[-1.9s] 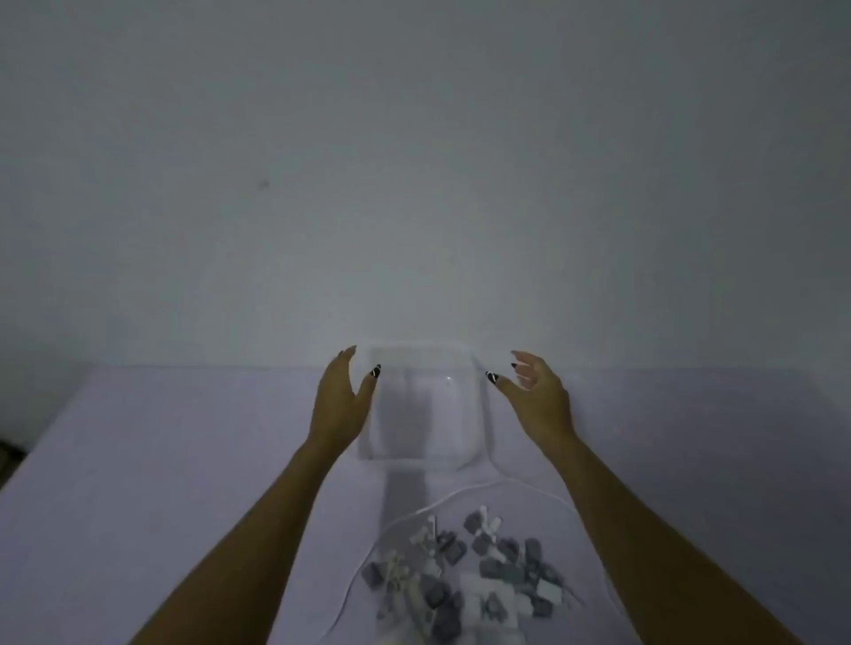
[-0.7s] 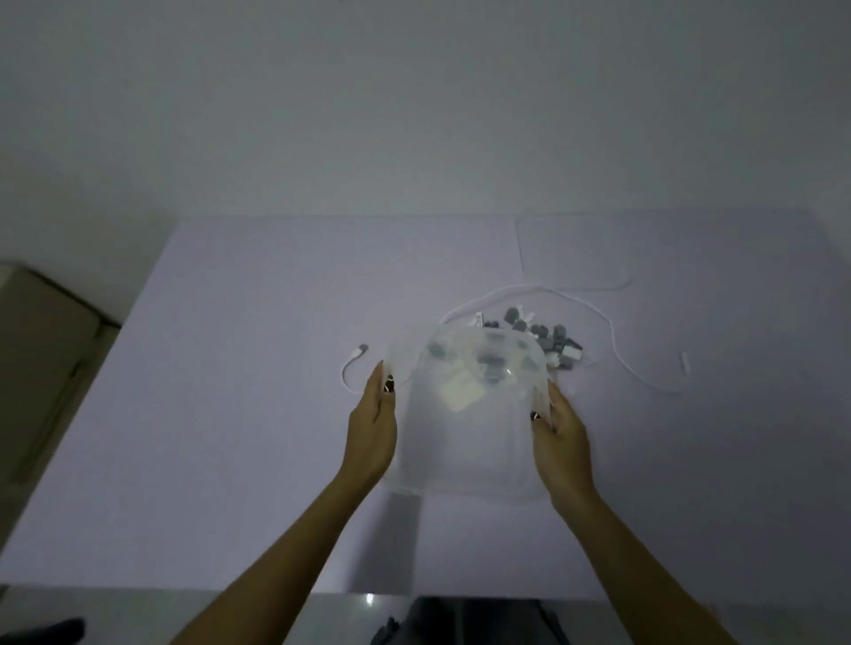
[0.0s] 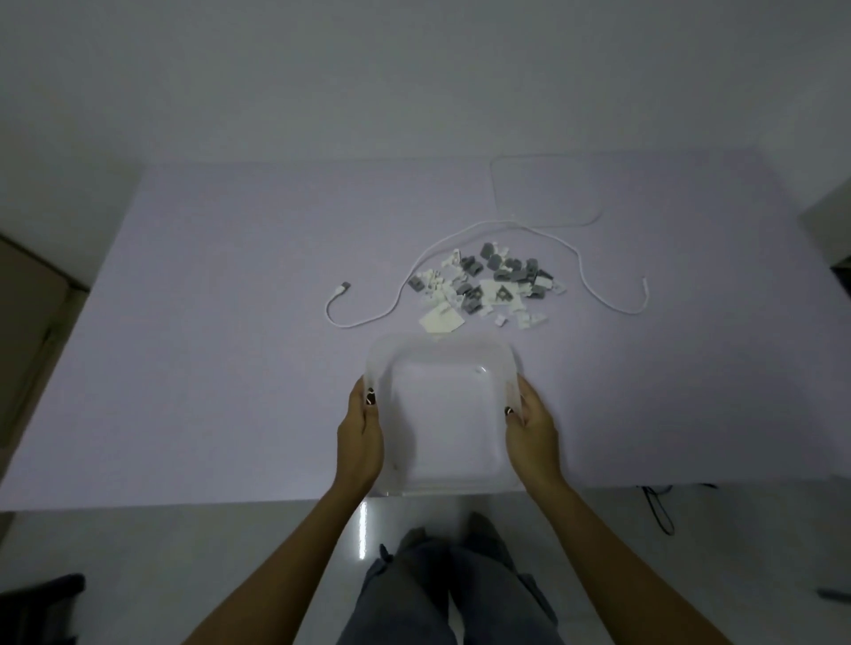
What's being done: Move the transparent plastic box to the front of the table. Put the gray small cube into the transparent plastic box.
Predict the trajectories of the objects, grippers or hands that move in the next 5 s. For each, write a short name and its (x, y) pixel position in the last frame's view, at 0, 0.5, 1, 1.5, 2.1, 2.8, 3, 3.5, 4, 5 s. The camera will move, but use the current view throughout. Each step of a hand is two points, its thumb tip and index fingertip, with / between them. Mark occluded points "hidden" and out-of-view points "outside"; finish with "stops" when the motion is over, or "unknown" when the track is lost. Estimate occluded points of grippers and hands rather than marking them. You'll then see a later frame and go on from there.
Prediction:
bunch of small gray blocks: hidden (452, 270) (421, 270) (423, 262) (452, 259) (473, 270) (454, 261) (443, 256) (479, 258) (451, 254)
bunch of small gray blocks: hidden (471, 296) (471, 296) (467, 290) (524, 264) (516, 285) (513, 281) (507, 272) (591, 286) (512, 290)
left hand: (370, 397)/(364, 373) (380, 298)/(383, 275) (427, 289)/(416, 278) (424, 276)/(417, 271) (443, 267)/(457, 264) (483, 285)/(472, 282) (464, 275)/(450, 272) (435, 252)/(455, 251) (487, 269)/(470, 258) (444, 253)/(466, 249)
right hand: (508, 411)/(513, 375) (558, 296)/(561, 282) (479, 286)/(476, 274) (466, 279)/(467, 276) (520, 252)/(532, 246) (513, 274)/(518, 275) (480, 276)/(495, 276) (504, 257)/(508, 259) (592, 264)/(584, 267) (505, 279)/(515, 278)

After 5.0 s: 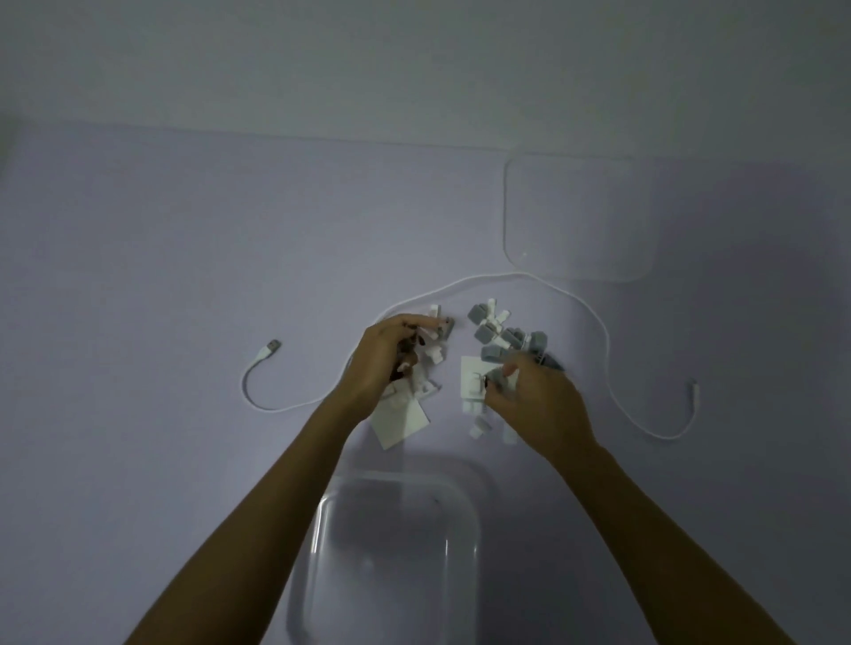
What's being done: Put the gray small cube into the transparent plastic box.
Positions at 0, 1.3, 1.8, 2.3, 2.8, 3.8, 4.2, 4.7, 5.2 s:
bunch of small gray blocks: (408, 351) (422, 332) (450, 326) (465, 320) (460, 342) (454, 371) (402, 482) (389, 519) (408, 513)
bunch of small gray blocks: (503, 379) (534, 400) (595, 368) (553, 365) (586, 358) (565, 394) (517, 496) (432, 550) (443, 512)
left hand: (406, 332)/(439, 329) (439, 301)/(440, 313) (475, 304)/(498, 303) (487, 282)/(499, 305) (476, 314)/(505, 320) (466, 343)/(497, 347) (419, 466)/(445, 498) (380, 521)/(410, 533) (392, 560)/(413, 519)
right hand: (491, 377)/(507, 371) (534, 403)/(548, 404) (589, 342)/(602, 345) (548, 370)/(561, 363) (581, 352)/(582, 359) (578, 385)/(577, 400) (525, 520)/(513, 517) (401, 570)/(390, 547) (405, 585)/(422, 519)

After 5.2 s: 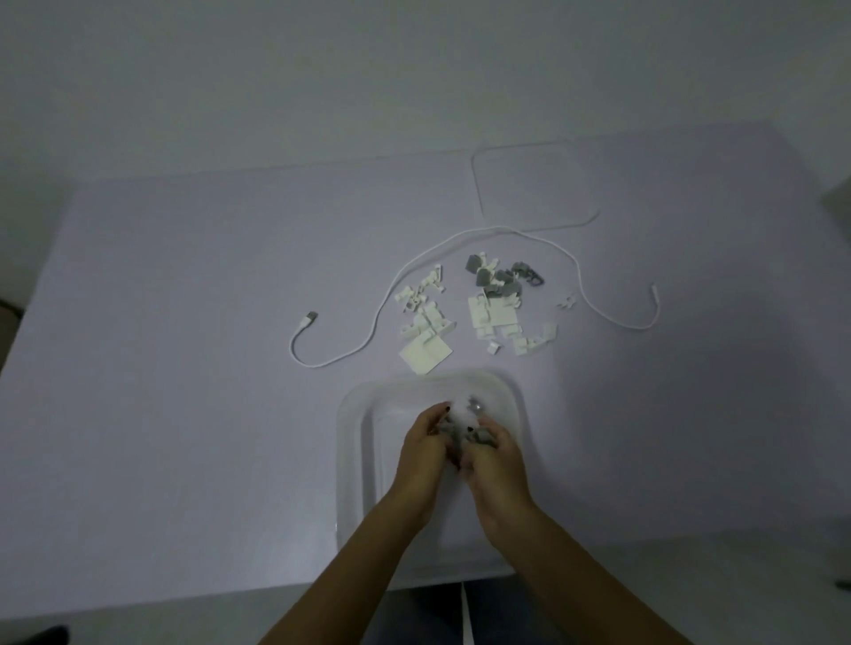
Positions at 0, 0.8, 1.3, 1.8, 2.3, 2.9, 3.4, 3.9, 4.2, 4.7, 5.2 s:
bunch of small gray blocks: (485, 277) (485, 277) (485, 277) (496, 281) (487, 279) (456, 267) (474, 265) (453, 269) (449, 286) (466, 285) (455, 274)
bunch of small gray blocks: (523, 275) (523, 275) (523, 275) (534, 271) (563, 260) (531, 254) (576, 280) (522, 286) (526, 289) (572, 257) (517, 273)

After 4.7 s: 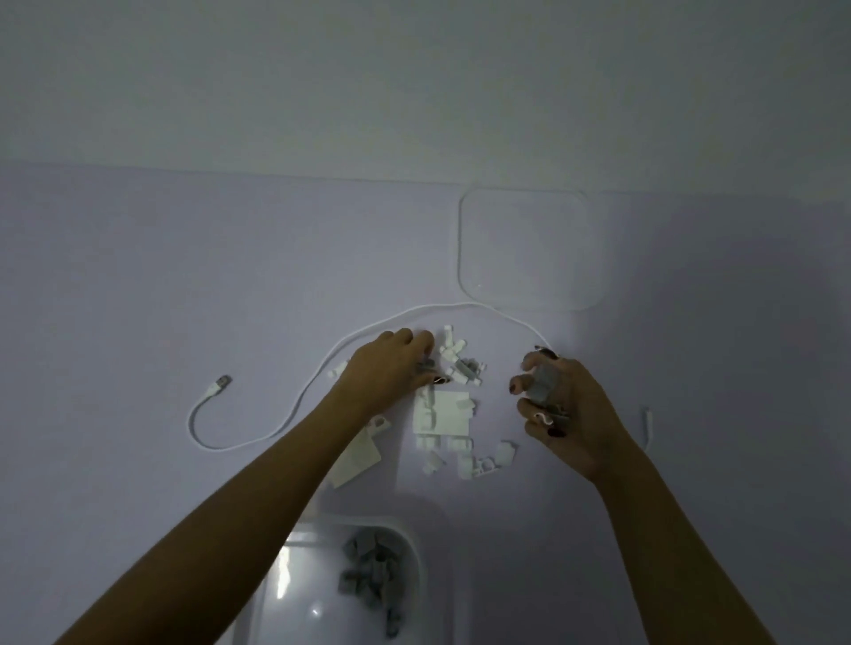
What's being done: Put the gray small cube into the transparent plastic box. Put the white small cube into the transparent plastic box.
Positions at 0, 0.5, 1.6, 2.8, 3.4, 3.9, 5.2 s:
bunch of small gray blocks: (424, 364) (409, 356) (339, 512) (367, 536) (355, 564) stops
bunch of small gray blocks: (545, 388) (483, 370) (406, 528) (391, 529) (381, 561) (388, 565) (388, 565)
left hand: (443, 371)/(426, 347) (427, 343)/(432, 326) (304, 512)/(335, 527) (341, 626)/(337, 558) outside/(309, 615) (339, 436)/(336, 405) (386, 429)/(365, 409)
right hand: (542, 358)/(522, 374) (484, 365)/(483, 361) (350, 534)/(336, 532) (345, 604)/(355, 562) outside/(358, 590) (502, 507)/(502, 472) (428, 423)/(435, 429)

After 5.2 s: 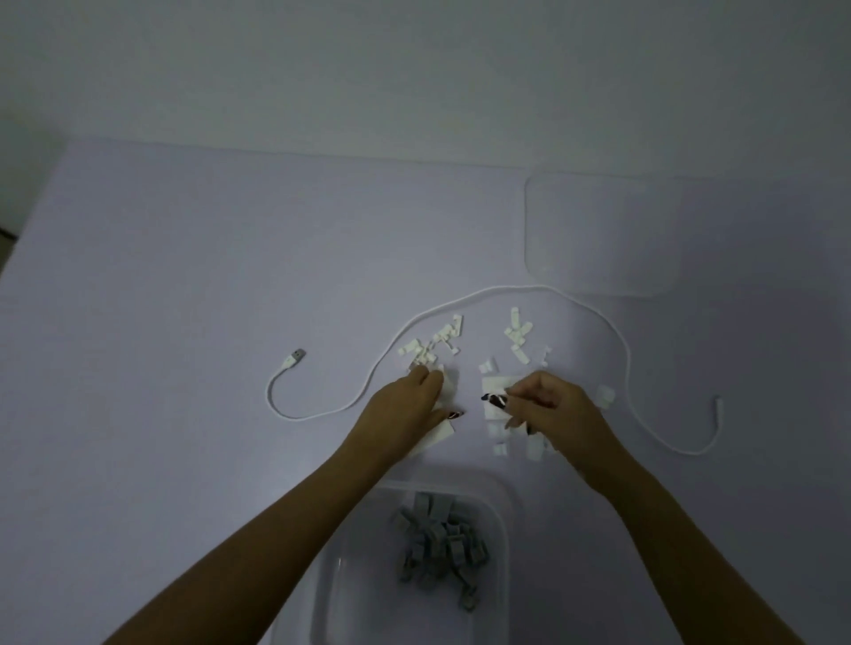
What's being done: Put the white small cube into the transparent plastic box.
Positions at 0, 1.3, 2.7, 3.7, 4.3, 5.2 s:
bunch of small white blocks: (436, 387) (392, 385) (390, 393) (417, 355) (406, 361) (395, 390)
bunch of small white blocks: (512, 396) (499, 376) (449, 380) (556, 447) (515, 449) (549, 470)
left hand: (460, 404)/(436, 384) (390, 363)/(399, 373) (408, 387)/(394, 372) (422, 358)/(400, 348) (422, 374)/(410, 343) (397, 371)/(421, 365)
right hand: (505, 399)/(512, 404) (494, 352)/(475, 349) (441, 380)/(455, 381) (549, 440)/(557, 455) (512, 446)/(524, 459) (537, 419)/(533, 437)

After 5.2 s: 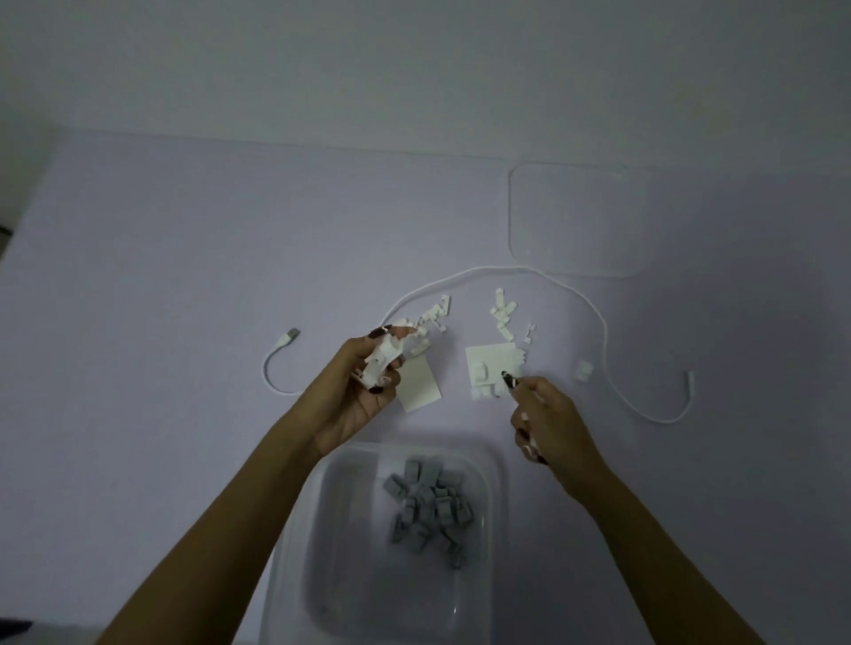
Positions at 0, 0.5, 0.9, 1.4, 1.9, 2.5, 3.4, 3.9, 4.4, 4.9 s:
bunch of small white blocks: (383, 359) (354, 479) (339, 496) (341, 488) (352, 490) (366, 487) stops
bunch of small white blocks: (529, 436) (430, 494) (374, 510) (375, 486) (372, 487) (382, 489) stops
bunch of small white blocks: hidden hidden (471, 392) (471, 392) (471, 392) (464, 379) (452, 360) (453, 357) (479, 381) (480, 363)
bunch of small white blocks: hidden hidden (512, 387) (512, 387) (512, 387) (512, 387) (512, 387) (517, 367) (600, 377) (568, 399)
left hand: (384, 338)/(407, 334) (360, 457)/(376, 451) (333, 494)/(359, 497) (348, 511)/(331, 465) (343, 529)/(341, 482) (457, 407)/(459, 380) (451, 356)/(467, 354) (467, 358)/(462, 352) (495, 383)/(488, 364) (489, 350)/(503, 355)
right hand: (517, 387)/(514, 404) (391, 457)/(375, 471) (355, 501)/(335, 489) (369, 519)/(359, 480) (373, 509)/(379, 465) (529, 482)/(523, 463) (522, 397)/(531, 372) (514, 375)/(513, 360) (620, 375)/(590, 362) (569, 401)/(566, 395)

